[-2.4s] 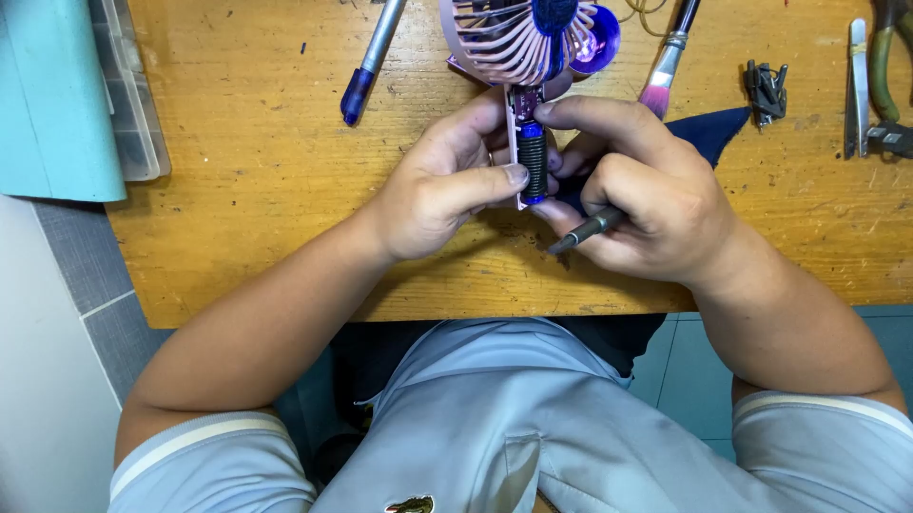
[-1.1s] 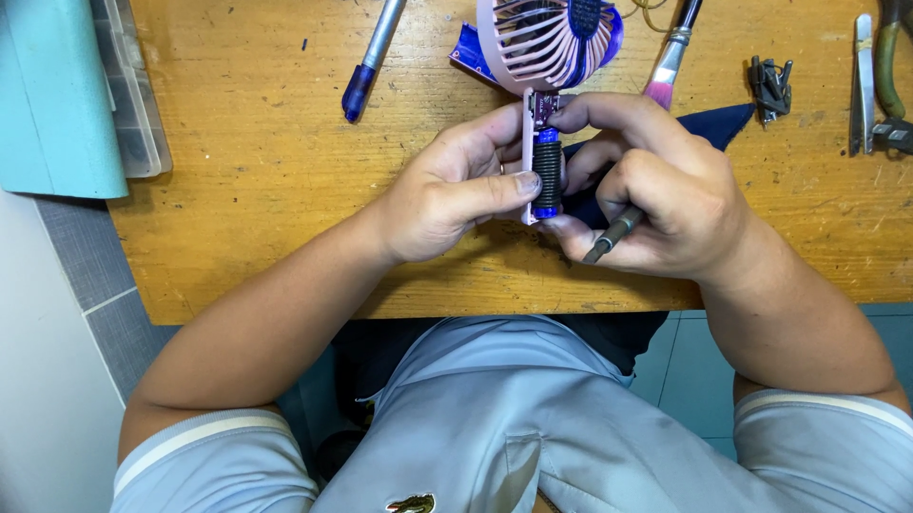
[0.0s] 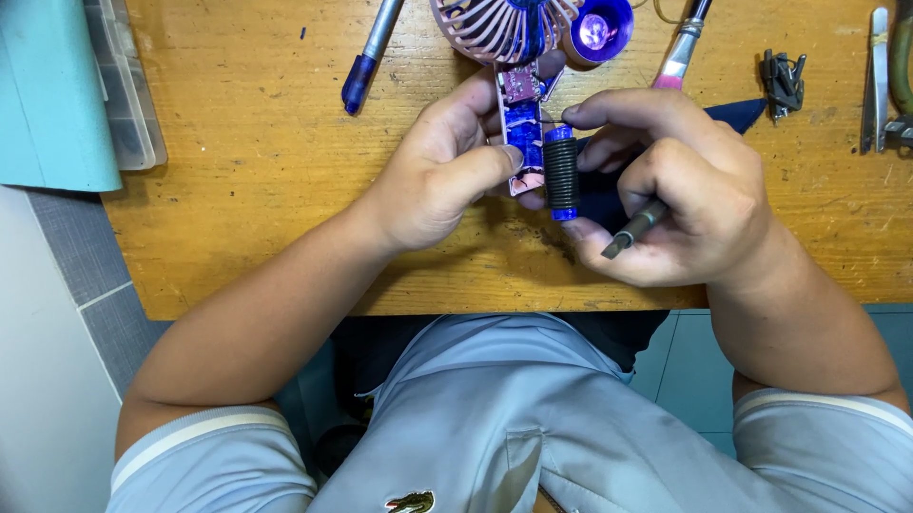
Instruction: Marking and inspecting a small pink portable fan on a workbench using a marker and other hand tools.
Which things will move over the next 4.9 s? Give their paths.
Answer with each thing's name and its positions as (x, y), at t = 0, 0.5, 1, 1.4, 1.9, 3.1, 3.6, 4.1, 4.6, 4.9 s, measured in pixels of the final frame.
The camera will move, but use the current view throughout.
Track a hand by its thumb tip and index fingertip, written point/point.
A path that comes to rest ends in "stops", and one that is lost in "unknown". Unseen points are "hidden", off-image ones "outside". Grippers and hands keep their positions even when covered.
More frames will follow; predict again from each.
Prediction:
pink portable fan: (509, 46) (503, 37) (502, 37) (515, 44) (536, 59) (545, 64) (541, 70) (540, 65) (549, 72) (551, 75)
black and blue cylindrical battery: (561, 174) (581, 161) (558, 150) (565, 116) hidden hidden hidden hidden hidden hidden
dark gray screwdriver: (642, 224) (671, 210) (606, 186) (606, 152) (620, 165) (612, 207) (603, 230) (616, 233) (685, 145) (687, 136)
small purple circuit board: (519, 86) (515, 70) (514, 67) (528, 82) (556, 106) (563, 104) (562, 111) (556, 107) (547, 119) (551, 119)
left hand: (522, 156)/(551, 68) (514, 147)/(538, 86) (523, 141)/(542, 83) (546, 170)/(548, 101) (564, 186)/(576, 139) (569, 191)/(583, 131) (569, 194)/(583, 142) (562, 182)/(574, 142) (552, 174)/(567, 131) (554, 176)/(571, 134)
right hand: (570, 216)/(642, 207) (588, 207)/(665, 200) (559, 200)/(608, 173) (568, 149)/(618, 155) (562, 120)/(619, 153) (573, 121)/(625, 171) (570, 126)/(615, 158) (573, 146)/(614, 173) (579, 127)/(651, 170) (584, 125)/(650, 165)

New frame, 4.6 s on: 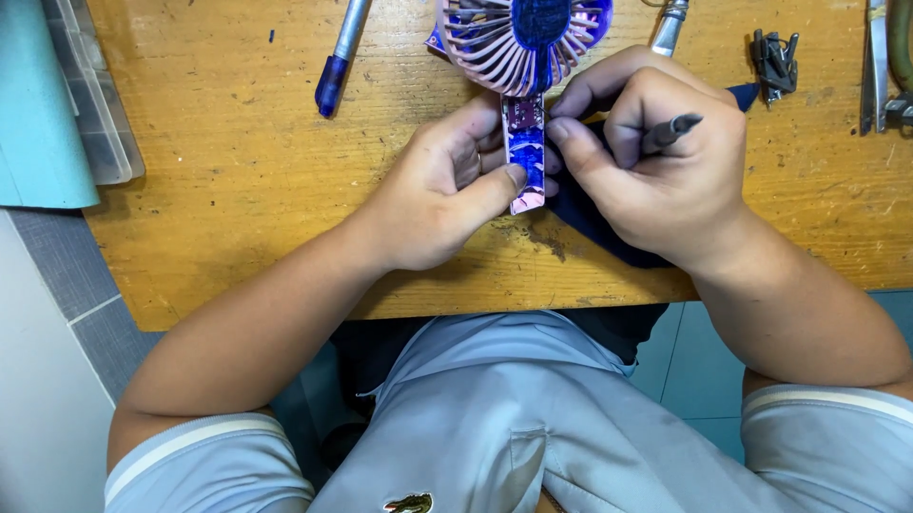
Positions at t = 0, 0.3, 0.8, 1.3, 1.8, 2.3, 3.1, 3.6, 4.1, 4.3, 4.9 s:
pink portable fan: (522, 64) (524, 67) (536, 61) (473, 37) (466, 38) (473, 43) (471, 48) (473, 47) stops
dark gray screwdriver: (665, 135) (667, 125) (706, 75) (600, 89) (588, 108) (582, 108) (579, 109) (582, 104) (583, 103) (586, 101) (591, 98)
small purple circuit board: (524, 113) (527, 113) (541, 106) (460, 70) (464, 75) (464, 70) (464, 76) (463, 73) (470, 74) (470, 74) (462, 70)
left hand: (531, 170)/(545, 125) (533, 172)/(549, 127) (544, 181)/(555, 125) (443, 119)/(505, 74) (444, 74)/(474, 105) (456, 84)/(474, 115) (456, 76)/(460, 124) (449, 75)/(467, 125) (456, 78)/(466, 128) (457, 79)/(464, 127) (421, 61)/(458, 125)
right hand: (556, 121)/(631, 163) (561, 117)/(630, 158) (568, 112)/(645, 131) (612, 98)/(610, 97) (599, 107)/(591, 90) (589, 109)/(588, 93) (579, 106)/(574, 99) (580, 106)/(587, 86) (581, 102)/(589, 82) (586, 101)/(592, 83) (594, 105)/(601, 74)

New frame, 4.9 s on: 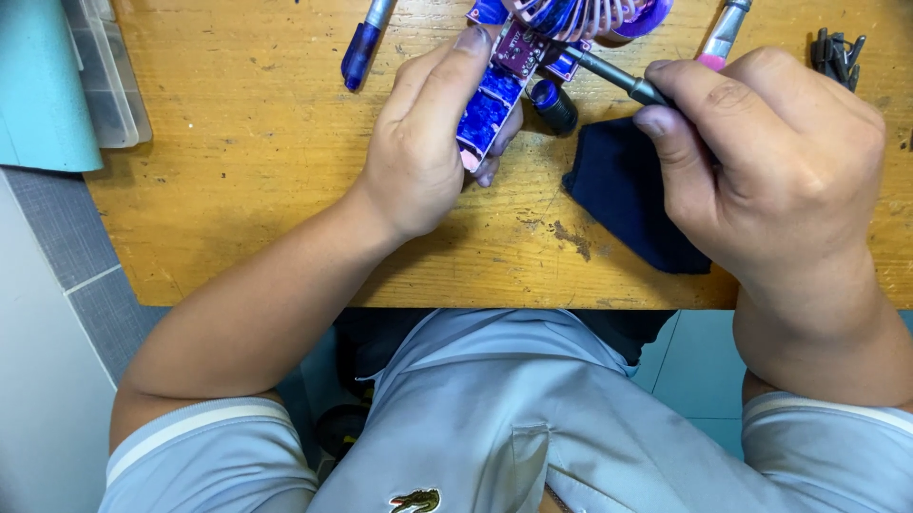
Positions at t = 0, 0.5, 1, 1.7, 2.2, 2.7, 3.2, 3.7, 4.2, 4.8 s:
pink portable fan: (542, 29) (529, 9) (481, 1) (557, 51) (553, 60) (547, 97) (544, 99) (546, 104) stops
dark gray screwdriver: (646, 94) (631, 120) (653, 132) (640, 143) (632, 161) (610, 221) (605, 203) (611, 233) (613, 241) (616, 230)
small purple circuit board: (519, 53) (538, 38) (522, 30) (582, 109) (587, 129) (584, 173) (581, 177) (591, 184) stops
left hand: (477, 40)/(505, 113) (521, 76)/(552, 31) (513, 89)/(534, 49) (581, 162)/(582, 109) (522, 67)/(525, 17) (511, 91)/outside (518, 126)/outside (509, 122)/outside (512, 118)/outside (521, 122)/(551, 14)
right hand: (651, 102)/(659, 68) (626, 113)/(645, 96) (651, 141)/(675, 125) (605, 120)/(610, 104) (607, 145)/(607, 129) (595, 228)/(589, 173) (610, 209)/(591, 162) (599, 248)/(597, 182) (598, 251)/(601, 187) (600, 228)/(605, 181)

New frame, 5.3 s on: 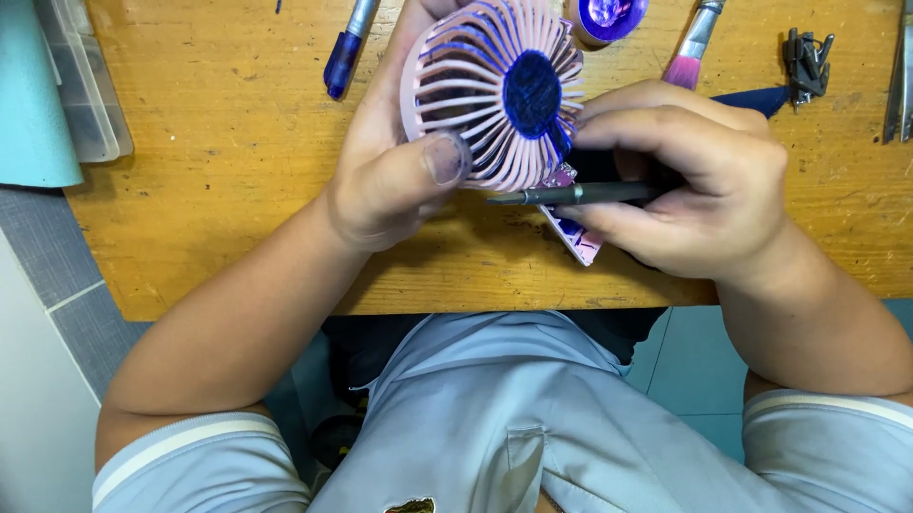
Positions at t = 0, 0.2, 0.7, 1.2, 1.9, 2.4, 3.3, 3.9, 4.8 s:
pink portable fan: (499, 114) (498, 113) (447, 97) (480, 113) (514, 116) (516, 102) (523, 109) (512, 101) (514, 97)
black and blue cylindrical battery: hidden hidden (526, 146) (578, 177) (659, 172) (660, 170) (655, 171) (659, 167) (674, 159)
dark gray screwdriver: (593, 192) (607, 161) (610, 100) hidden hidden hidden hidden hidden hidden
small purple circuit board: (561, 178) (548, 181) (482, 166) (514, 190) (589, 148) (583, 133) (590, 131) (581, 135) (580, 136)
left hand: (457, 151)/(491, 7) (428, 147)/(487, 6) (338, 57)/(457, 12) (377, 100)/(505, 59) (478, 210)/(466, 15) (465, 175)/outside (483, 191)/(489, 8) (469, 170)/outside (470, 145)/(472, 4)
right hand: (560, 201)/(580, 138) (572, 176)/(583, 145) (598, 109)/(609, 78) (582, 185)/(565, 71) (552, 175)/(583, 113) (571, 147)/(590, 108) (566, 149)/(593, 113) (566, 154)/(593, 118) (571, 142)/(592, 118)

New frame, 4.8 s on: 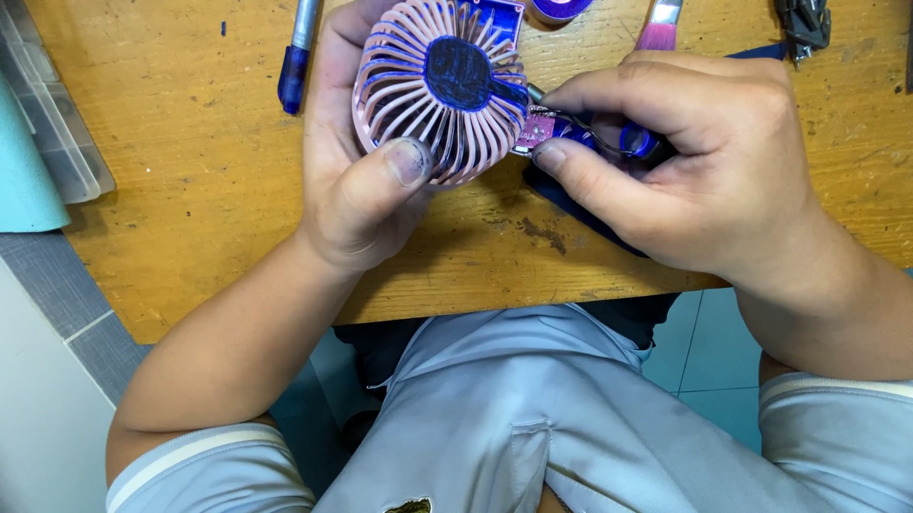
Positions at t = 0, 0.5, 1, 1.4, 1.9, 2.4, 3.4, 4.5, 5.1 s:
pink portable fan: (456, 100) (453, 99) (454, 105) (458, 106) (466, 111) (475, 116) (399, 159) (396, 78) (427, 50)
black and blue cylindrical battery: (645, 144) (642, 145) (635, 151) (639, 150) (632, 152) (622, 171) (657, 106) (584, 43) (583, 40)
small purple circuit board: (536, 131) (535, 130) (539, 130) (540, 141) (531, 148) (525, 152) (562, 66) (504, 2) (506, 1)
left hand: (410, 159)/(403, 4) (406, 156)/outside (415, 154)/(416, 12) (410, 147)/(422, 11) (412, 90)/(448, 11) (401, 40)/(490, 59) (308, 120)/(438, 51) (267, 2)/outside (344, 26)/outside
right hand: (533, 136)/(553, 108) (532, 138)/(552, 110) (541, 142)/(555, 109) (530, 157)/(560, 107) (535, 152)/(543, 121) (536, 156)/(542, 141) (572, 76)/(594, 72) (563, 40)/outside (522, 169)/(496, 96)

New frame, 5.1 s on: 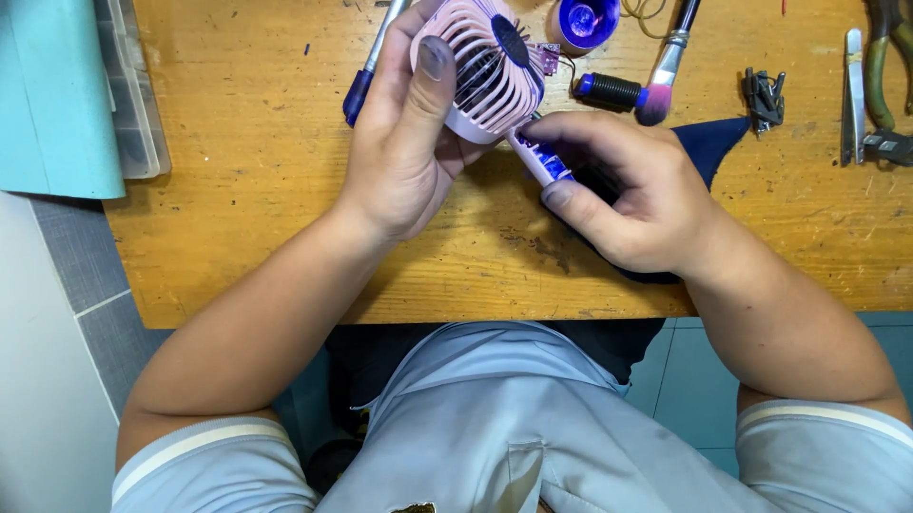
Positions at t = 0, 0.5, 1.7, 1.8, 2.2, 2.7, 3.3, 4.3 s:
pink portable fan: (488, 86) (533, 78) (431, 82) (427, 82) (439, 87) (451, 90) (449, 92) (458, 93)
black and blue cylindrical battery: (609, 93) hidden (623, 91) (616, 95) hidden hidden hidden (639, 89)
small purple circuit board: (545, 60) (545, 60) (545, 60) (545, 60) (545, 61) (564, 51) (587, 55) (587, 74)
small round blue button cap: hidden (564, 132) hidden hidden hidden (577, 106) stops
left hand: (439, 57)/(448, 3) (510, 124)/(487, 17) (387, 50)/(411, 10) (385, 45)/(405, 9) (401, 51)/(428, 6) (413, 50)/(444, 22) (413, 50)/(440, 17) (428, 57)/(450, 12)
right hand: (552, 186)/(535, 128) (597, 153)/(563, 119) (610, 80)/(602, 69) (595, 85)/(588, 74) (570, 66)/(554, 45) (587, 54)/(573, 41) (610, 43)/(610, 40) (603, 87)/(596, 37)

